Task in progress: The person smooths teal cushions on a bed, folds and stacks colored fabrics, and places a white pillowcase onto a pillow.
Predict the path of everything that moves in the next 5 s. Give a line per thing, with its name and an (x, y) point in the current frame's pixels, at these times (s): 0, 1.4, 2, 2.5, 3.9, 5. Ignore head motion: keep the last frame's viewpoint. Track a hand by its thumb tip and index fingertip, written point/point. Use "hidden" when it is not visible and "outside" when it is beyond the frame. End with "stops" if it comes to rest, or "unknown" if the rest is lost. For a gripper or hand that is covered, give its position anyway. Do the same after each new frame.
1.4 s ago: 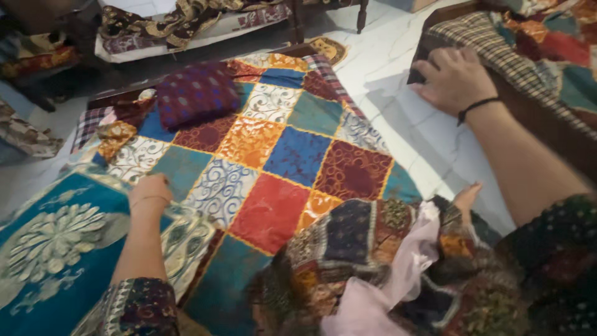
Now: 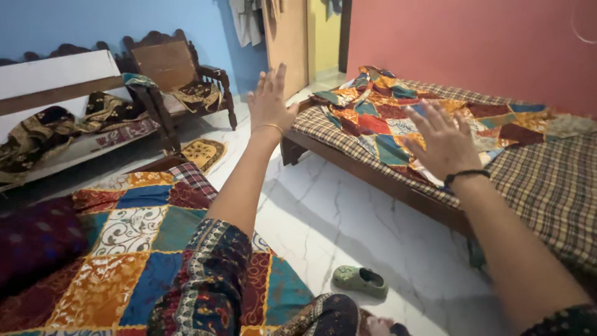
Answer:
left hand: (296, 107)/(282, 64) (335, 47)/(329, 21) (272, 37)/(263, 19) (197, 60)/(179, 45) (112, 37)/(85, 26) (111, 88)/(92, 83)
right hand: (403, 139)/(410, 108) (424, 42)/(431, 19) (347, 19)/outside (271, 27)/(266, 13) (188, 11)/outside (160, 63)/(153, 60)

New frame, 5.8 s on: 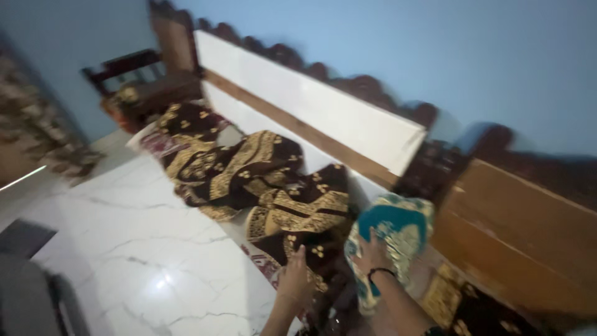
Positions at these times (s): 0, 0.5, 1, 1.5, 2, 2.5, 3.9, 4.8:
teal cushion cover with cream back: (396, 241) (385, 245) (250, 329) outside outside hidden hidden hidden
left hand: (312, 272)/(298, 243) (282, 283)/(272, 257) (220, 301)/(206, 269) outside outside unknown
right hand: (354, 257)/(358, 235) (351, 252)/(352, 255) (229, 268)/(214, 265) outside outside unknown

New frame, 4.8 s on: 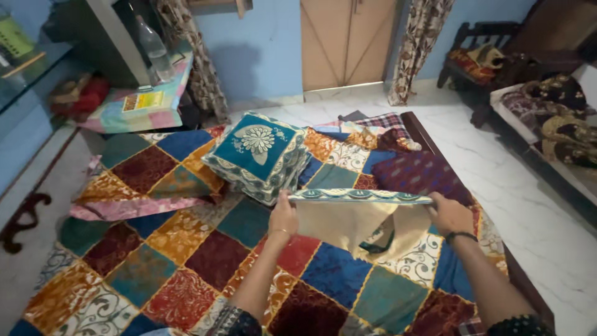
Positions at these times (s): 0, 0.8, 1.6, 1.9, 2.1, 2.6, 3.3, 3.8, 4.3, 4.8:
teal cushion cover with cream back: (362, 220) (401, 205) (408, 195) (389, 185) (391, 183) (401, 189) (394, 220) (400, 197) (379, 197) (371, 197)
left hand: (293, 204)/(288, 192) (345, 182)/(340, 165) (369, 166)/(359, 138) (363, 166)/(351, 148) (358, 160)/(350, 140) (375, 198)/(375, 177) (369, 201)/(370, 182) (358, 208)/(365, 192) (353, 212)/(363, 198) (360, 192)/(371, 180)
right hand: (425, 206)/(427, 199) (460, 218)/(468, 220) (464, 214)/(469, 211) (435, 213)/(438, 211) (433, 207)/(435, 207) (433, 194)/(438, 186) (436, 227)/(440, 207) (402, 243)/(410, 235) (371, 227)/(379, 219) (377, 214)/(374, 215)

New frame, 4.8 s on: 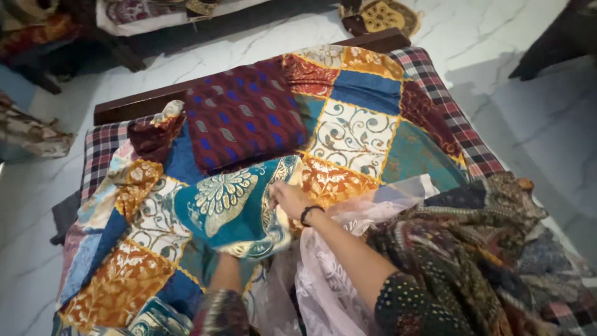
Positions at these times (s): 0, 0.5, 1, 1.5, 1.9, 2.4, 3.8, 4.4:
teal cushion cover with cream back: (238, 205) (214, 120) (260, 162) (260, 159) (267, 152) (363, 185) (382, 136) (387, 139)
maroon cushion with blue wavy pattern: (244, 114) (244, 114) (244, 114) (244, 114) (244, 114) (244, 114) (243, 114) (262, 147)
left hand: (225, 224)/(204, 208) (235, 125)/(213, 100) (329, 160)/(315, 143) (280, 199)/(273, 192) (276, 182)/(277, 171) (363, 198)/(387, 187) (274, 136)/(273, 117) (287, 177)/(288, 161)
right hand: (273, 193)/(272, 199) (314, 192)/(313, 182) (347, 184)/(351, 169) (346, 187)/(351, 165) (343, 207)/(342, 180) (378, 165)/(380, 162) (362, 184)/(358, 151) (378, 188)/(376, 178)

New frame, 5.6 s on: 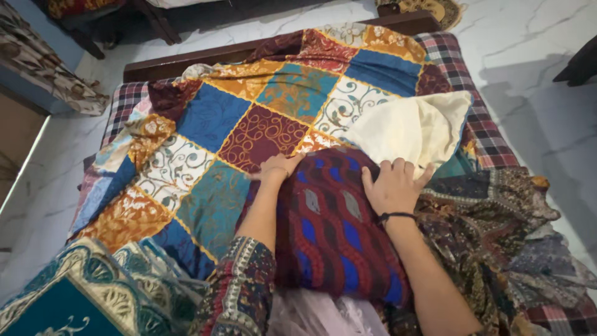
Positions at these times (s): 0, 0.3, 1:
maroon cushion with blue wavy pattern: (334, 224) (337, 245) (403, 253)
left hand: (302, 153)/(280, 157) (306, 159)/(292, 168) (374, 151)/(365, 162)
right hand: (365, 170)/(384, 170) (369, 177)/(384, 168) (436, 162)/(439, 163)

